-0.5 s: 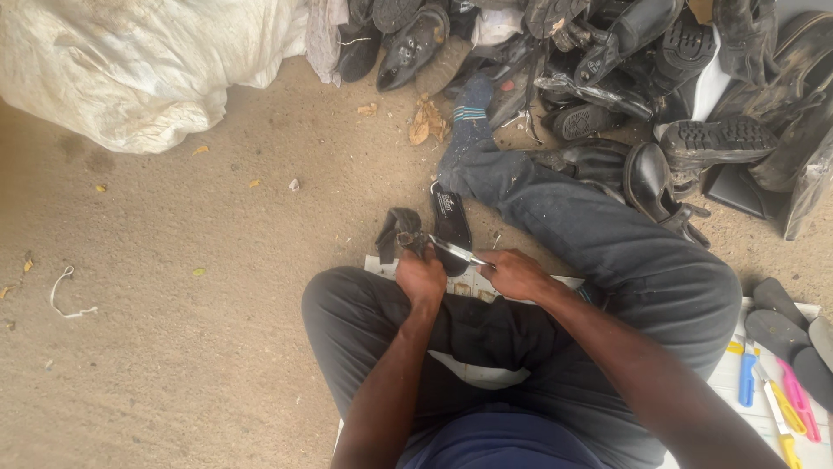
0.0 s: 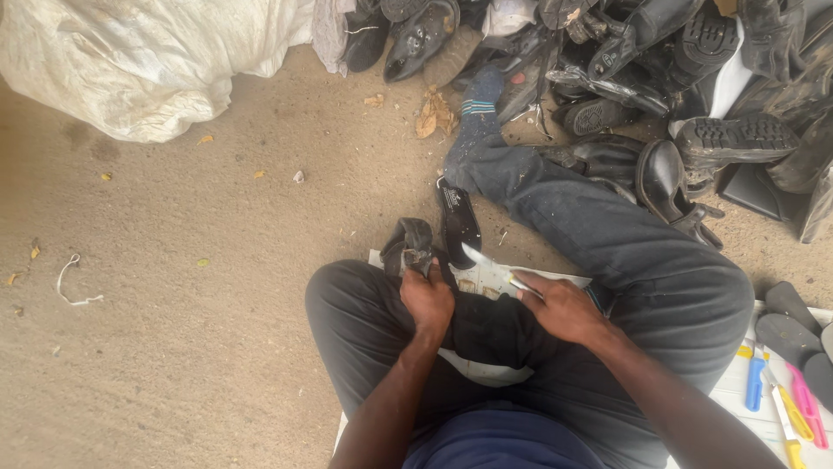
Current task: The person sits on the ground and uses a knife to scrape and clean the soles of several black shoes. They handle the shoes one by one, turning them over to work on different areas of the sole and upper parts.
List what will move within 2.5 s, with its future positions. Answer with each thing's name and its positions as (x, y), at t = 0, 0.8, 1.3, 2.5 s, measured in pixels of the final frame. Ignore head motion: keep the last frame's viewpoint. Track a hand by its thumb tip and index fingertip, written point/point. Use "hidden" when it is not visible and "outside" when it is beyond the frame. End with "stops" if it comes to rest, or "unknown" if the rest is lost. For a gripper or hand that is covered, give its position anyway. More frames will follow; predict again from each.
black shoe upper piece: (411, 250) (431, 274) (395, 207) (437, 210)
knife with shiny blade: (500, 271) (467, 274) (488, 261) (481, 259)
left hand: (436, 260)/(432, 270) (447, 294)/(443, 289) (427, 231)/(413, 222) (448, 238)/(436, 235)
right hand: (520, 294)/(516, 270) (480, 285)/(471, 264) (503, 276)/(503, 274) (499, 277)/(497, 263)

